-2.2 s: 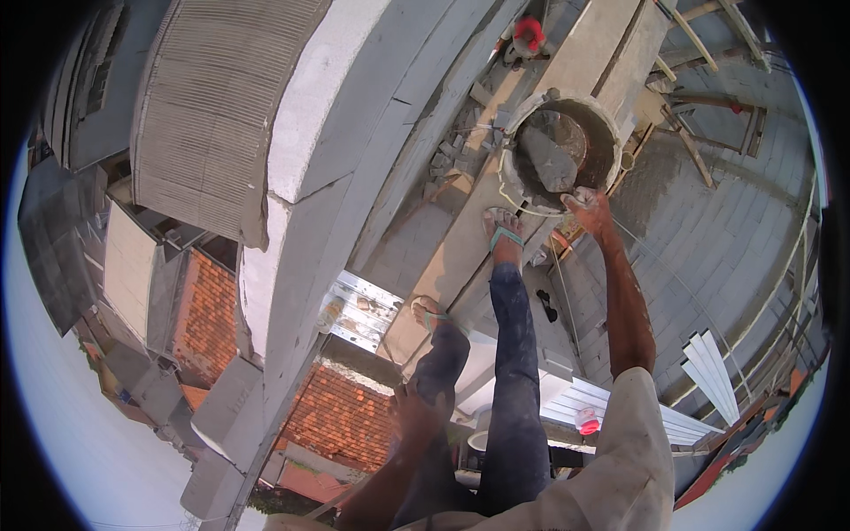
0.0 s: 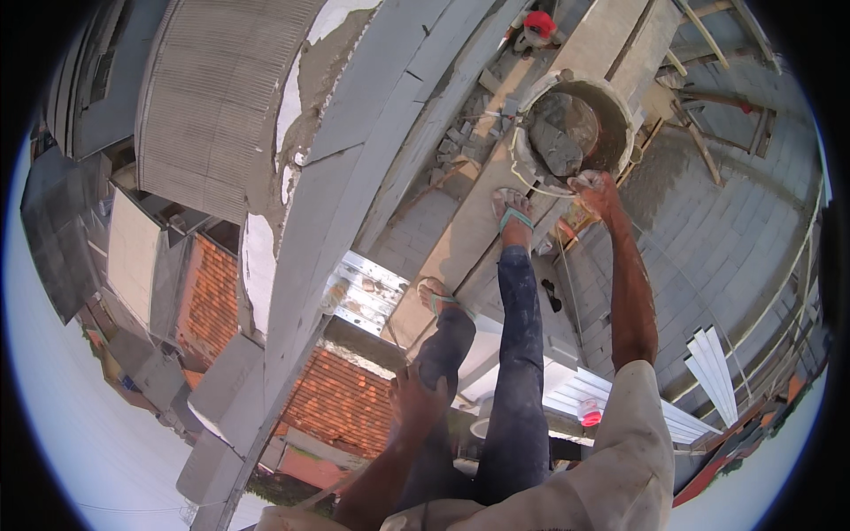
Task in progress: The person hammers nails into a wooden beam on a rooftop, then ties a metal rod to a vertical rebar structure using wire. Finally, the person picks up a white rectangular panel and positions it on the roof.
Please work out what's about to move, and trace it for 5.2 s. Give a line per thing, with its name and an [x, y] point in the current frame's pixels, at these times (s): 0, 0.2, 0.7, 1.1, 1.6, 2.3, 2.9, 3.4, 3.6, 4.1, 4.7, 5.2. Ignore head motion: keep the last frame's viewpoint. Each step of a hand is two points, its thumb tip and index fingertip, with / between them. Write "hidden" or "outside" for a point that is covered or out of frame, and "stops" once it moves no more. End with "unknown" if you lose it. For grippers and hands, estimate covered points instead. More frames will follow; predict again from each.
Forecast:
metal masonry trowel: [559, 153] [553, 163] [331, 228] [302, 271] [518, 215] [566, 157] [429, 242] [272, 341] [258, 362] [308, 383] hidden hidden
left hand: [442, 380]/[416, 363] [442, 377]/[417, 361] [438, 377]/[413, 361] [436, 379]/[413, 365] [438, 380]/[412, 365] [439, 378]/[414, 360] [436, 374]/[410, 358] [433, 381]/[415, 366] [432, 384]/[415, 367] [429, 399]/[415, 374] [443, 418]/[442, 402] [491, 418]/[504, 396]
right hand: [573, 184]/[583, 179] [564, 209]/[567, 196] [371, 263]/[368, 250] [349, 300]/[341, 282] [519, 265]/[536, 253] [577, 181]/[582, 175] [461, 299]/[468, 284] [308, 378]/[319, 371] [297, 406]/[306, 399] [336, 435]/[349, 426] [580, 205]/[582, 203] [519, 352]/[515, 267]

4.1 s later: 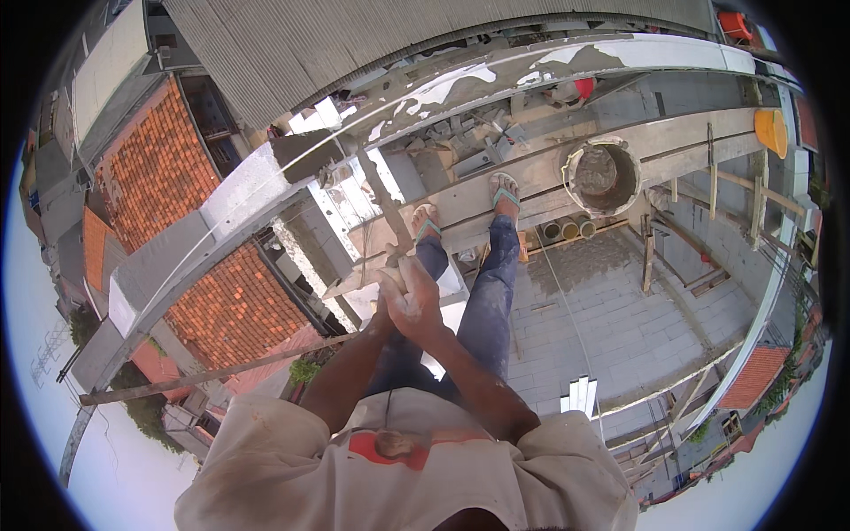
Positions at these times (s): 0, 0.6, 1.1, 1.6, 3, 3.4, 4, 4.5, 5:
white plastic bucket of nails: [400, 366] [400, 366] [400, 366] [400, 366] [400, 366] [406, 365] [317, 255] [328, 191] [326, 224]
left hand: [425, 292]/[416, 267] [430, 314]/[419, 305] [466, 330]/[474, 319] [498, 322]/[505, 317] [416, 308]/[423, 303] [415, 272]/[421, 270] [418, 279]/[423, 276] [433, 294]/[439, 286] [485, 303]/[494, 290]
right hand: [386, 272]/[399, 269] [588, 211]/[586, 212] [540, 267]/[553, 216] [527, 248]/[514, 192] [397, 364]/[392, 340] [397, 349]/[392, 339] [328, 244]/[330, 237] [350, 187]/[356, 187] [369, 304]/[357, 309]

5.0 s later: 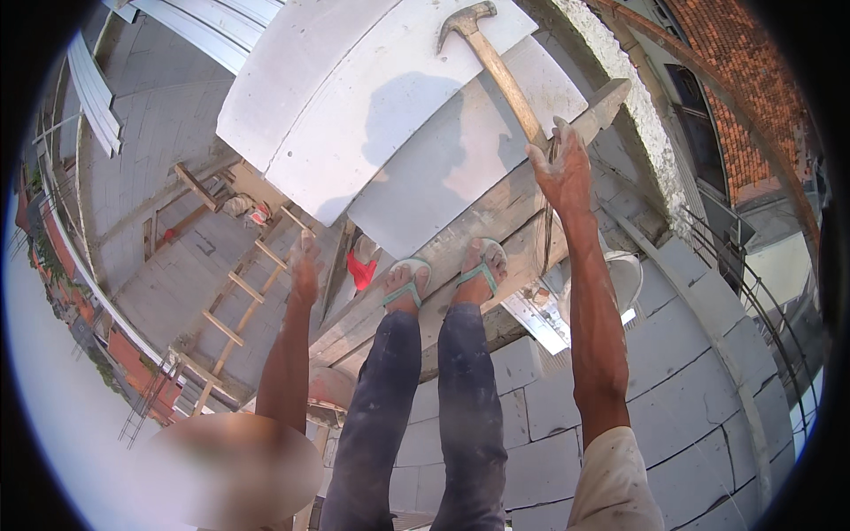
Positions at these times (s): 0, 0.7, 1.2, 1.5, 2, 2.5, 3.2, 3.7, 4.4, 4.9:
claw hammer with wooden handle: [499, 73] [529, 20] outside outside [542, 246] [496, 209] [509, 223] stops
white rectangular concrete block: [392, 106] [387, 110] [414, 153] [405, 140] [432, 116] [378, 193] [335, 476] outside outside outside
left hand: [303, 239]/[306, 235] [307, 188]/[328, 182] [331, 255]/[355, 263] [316, 234]/[337, 249] [406, 209]/[351, 162] [339, 278]/[292, 241] [260, 491]/[217, 450] outside outside outside
right hand: [531, 146]/[559, 120] [524, 38]/[533, 24] [520, 33]/[537, 29] [472, 15]/[500, 5] [510, 273]/[527, 260] [481, 247]/[508, 223] [381, 495]/[383, 484] outside outside outside

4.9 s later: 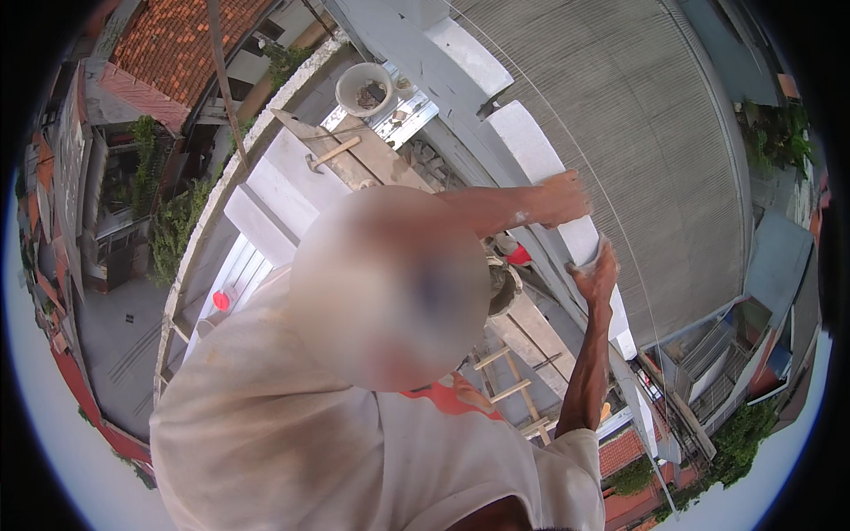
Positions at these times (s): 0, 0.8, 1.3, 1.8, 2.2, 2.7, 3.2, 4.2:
claw hammer with wooden handle: [332, 153] [332, 153] [332, 153] [332, 153] [332, 153] [332, 153] [332, 153] [340, 184]
white rectangular concrete block: [555, 179] [547, 156] [549, 153] [546, 153] [550, 156] [546, 157] [582, 189] [602, 220]
left hand: [552, 219]/[576, 211] [552, 185]/[575, 179] [523, 147]/[561, 141] [505, 120]/[541, 114] [510, 133]/[547, 122] [435, 190]/[432, 158] [363, 168]/[358, 174] [349, 201]/[338, 207]
right hand: [571, 268]/[600, 237] [569, 234]/[593, 204] [571, 230]/[592, 195] [572, 233]/[594, 199] [570, 233]/[595, 201] [563, 216]/[596, 190] [621, 200]/[613, 204] [634, 218]/[633, 222]

